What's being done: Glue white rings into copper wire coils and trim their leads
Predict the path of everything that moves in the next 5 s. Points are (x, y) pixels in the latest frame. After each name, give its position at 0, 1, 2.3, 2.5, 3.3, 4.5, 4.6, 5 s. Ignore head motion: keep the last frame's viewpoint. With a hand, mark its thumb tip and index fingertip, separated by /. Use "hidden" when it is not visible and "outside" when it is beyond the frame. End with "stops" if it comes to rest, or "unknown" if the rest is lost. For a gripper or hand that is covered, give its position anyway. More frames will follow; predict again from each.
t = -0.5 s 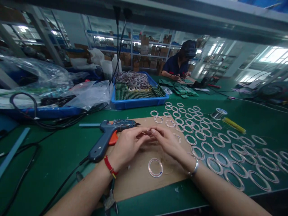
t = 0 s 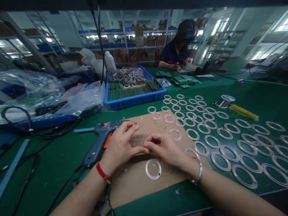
left hand: (146, 147)/(142, 126) (144, 136)/(146, 137) (146, 138)/(147, 141) (146, 138)/(150, 142) (137, 141)/(139, 143) (142, 141)/(135, 145) (141, 141)/(140, 142) (139, 138)/(138, 141)
right hand: (144, 145)/(145, 150) (149, 135)/(146, 135) (145, 142)/(143, 136) (147, 138)/(145, 137) (150, 142)/(150, 142) (152, 132)/(151, 134) (152, 132)/(150, 133) (156, 128)/(158, 134)

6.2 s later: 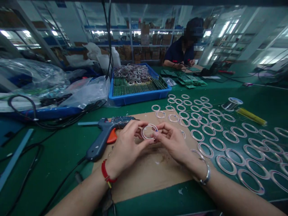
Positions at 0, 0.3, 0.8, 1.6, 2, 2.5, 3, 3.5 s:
copper wire coil with white ring: (150, 132) (151, 135) (154, 157) (175, 150) (177, 149) (181, 158) stops
left hand: (153, 140)/(149, 126) (149, 137)/(149, 129) (144, 132)/(143, 136) (147, 139)/(136, 143) (148, 143)/(147, 145) (149, 150)/(158, 148) (143, 144)/(151, 142) (147, 141)/(137, 145)
right hand: (152, 135)/(154, 132) (153, 134)/(154, 133) (154, 154)/(153, 149) (200, 156)/(200, 154) (182, 158)/(179, 155) (164, 168)/(159, 163) (181, 177)/(176, 176) (224, 188)/(216, 183)

